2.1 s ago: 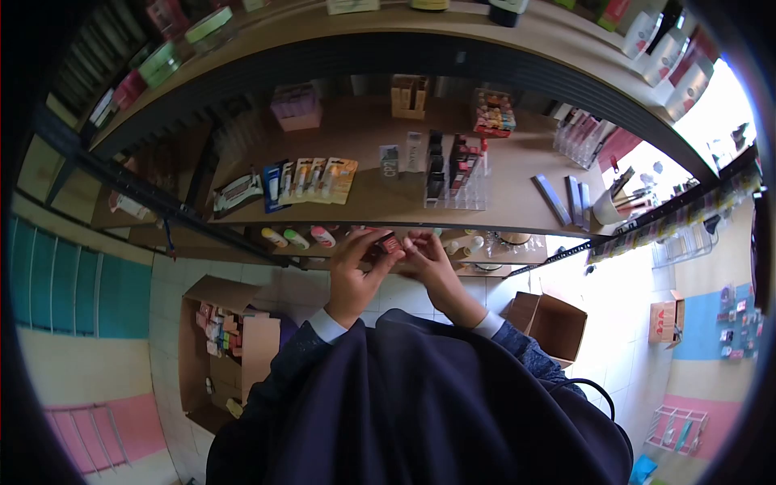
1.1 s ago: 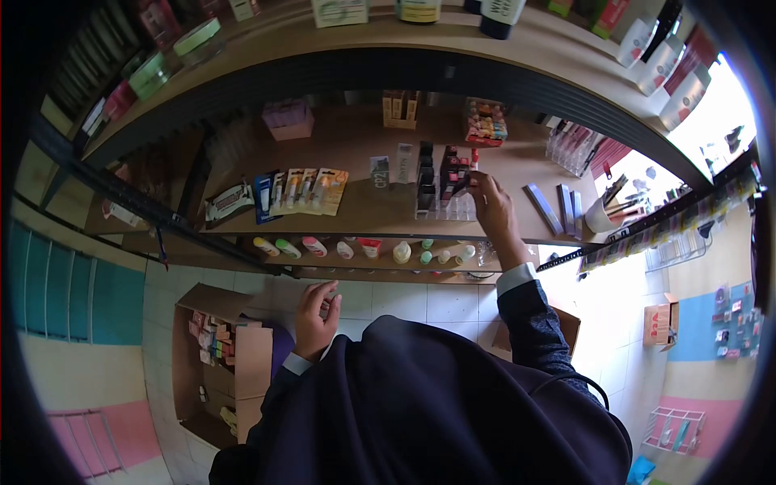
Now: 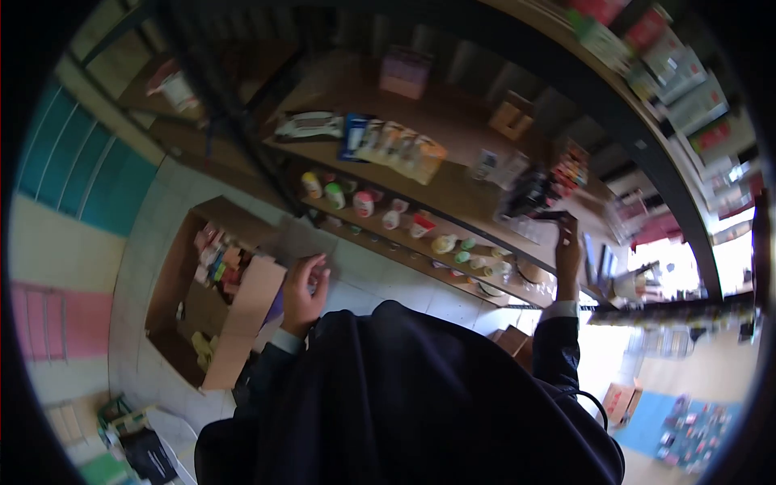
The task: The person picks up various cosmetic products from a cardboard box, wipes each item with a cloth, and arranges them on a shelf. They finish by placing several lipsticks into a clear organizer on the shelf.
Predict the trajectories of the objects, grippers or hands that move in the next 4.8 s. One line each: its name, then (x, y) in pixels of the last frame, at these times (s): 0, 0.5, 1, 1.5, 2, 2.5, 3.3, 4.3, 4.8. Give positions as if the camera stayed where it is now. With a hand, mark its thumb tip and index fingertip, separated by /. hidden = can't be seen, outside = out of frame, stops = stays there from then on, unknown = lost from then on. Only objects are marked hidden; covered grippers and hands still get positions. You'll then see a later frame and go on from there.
slim black and red lipstick box: hidden (190, 294) (204, 283) (151, 252) (201, 198) (443, 249) (547, 238) hidden hidden
left hand: (327, 272)/(324, 255) (220, 291)/(217, 283) (219, 288)/(215, 281) (148, 262)/(148, 253) (205, 215)/(209, 207) (393, 234)/(400, 222) (458, 264)/(460, 250) (295, 262)/(298, 257) (216, 295)/(219, 299)
right hand: (561, 228)/(566, 215) (560, 208)/(564, 202) (420, 212)/(422, 204) (255, 204)/(257, 201) (221, 212)/(227, 182) (438, 266)/(460, 244) (534, 255)/(539, 244) (555, 223)/(555, 217) (313, 197)/(316, 195)

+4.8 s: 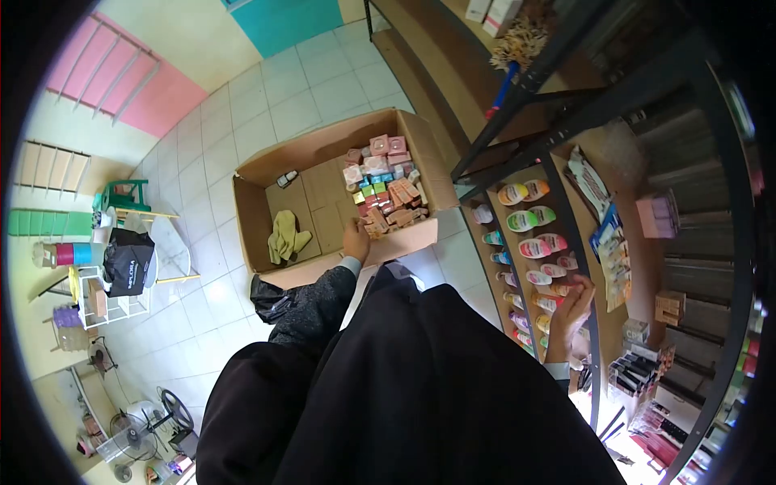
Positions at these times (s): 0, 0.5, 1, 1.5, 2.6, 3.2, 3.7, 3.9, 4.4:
bunch of peach cosmetic boxes: hidden (364, 214) (326, 215) (308, 232) (337, 209) (370, 198) (346, 208) (334, 207) (370, 206)
small peach cosmetic box: hidden hidden hidden hidden hidden hidden (392, 194) (392, 206) (484, 217)
left hand: (365, 218)/(361, 222) (384, 222)/(374, 225) (340, 213)/(336, 217) (322, 227)/(318, 233) (352, 208)/(350, 210) (377, 202)/(380, 199) (337, 205)/(352, 196) (324, 201)/(347, 189) (362, 197)/(391, 190)
right hand: (583, 285)/(580, 278) (492, 230)/(498, 221) (396, 202)/(407, 180) (389, 205)/(403, 185) (395, 202)/(408, 183) (362, 219)/(384, 189) (388, 199)/(402, 194) (386, 209)/(392, 206) (487, 217)/(489, 209)

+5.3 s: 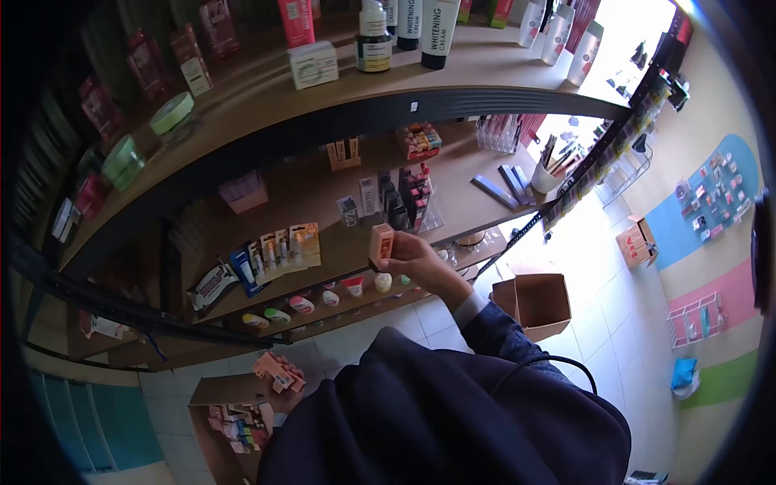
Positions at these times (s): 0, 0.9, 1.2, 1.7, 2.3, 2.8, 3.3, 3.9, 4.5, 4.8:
bunch of peach cosmetic boxes: (279, 371) (329, 370) (377, 363) (402, 359) (433, 284) (455, 271) (439, 318) (426, 326) stops
small peach cosmetic box: (381, 245) (450, 178) (443, 176) stops
small peach cosmetic box: hidden hidden hidden hidden hidden (475, 242) (461, 171) (460, 168) (454, 172) (451, 169)
left hand: (266, 374)/(270, 353) (321, 375)/(317, 353) (368, 369)/(359, 347) (395, 365)/(381, 346) (442, 281)/(427, 283) (480, 263)/(453, 257) (445, 308)/(423, 311) (430, 319)/(408, 322) stops
right hand: (381, 264)/(374, 240) (450, 188)/(451, 175) (445, 184)/(445, 171) (447, 174)/(444, 157) (473, 171)/(471, 169) (484, 254)/(471, 234) (460, 179)/(460, 173) (452, 173)/(447, 149) (458, 178)/(452, 157) (453, 179)/(447, 163)

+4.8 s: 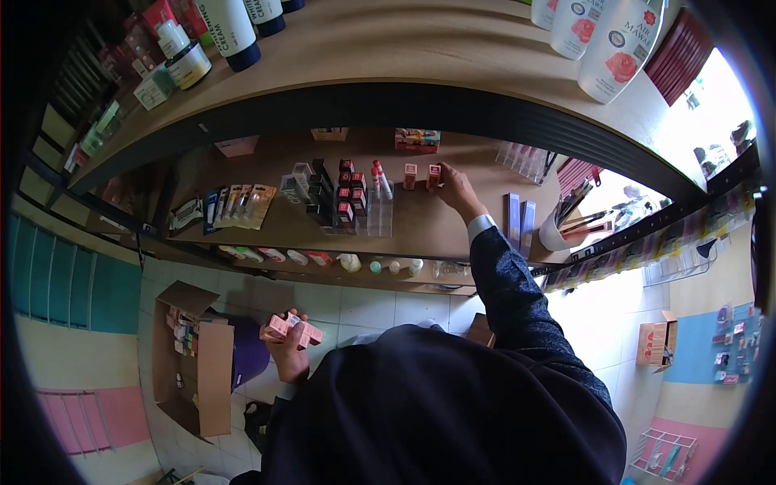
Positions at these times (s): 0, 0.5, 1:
bunch of peach cosmetic boxes: (292, 330) (304, 323) (314, 320)
long lavender-blue box: hidden (477, 213) (496, 223)
left hand: (300, 327)/(278, 317) (308, 318)/(290, 308) (321, 316)/(306, 304)
right hand: (435, 188)/(435, 167) (485, 230)/(483, 224) (514, 228)/(512, 218)

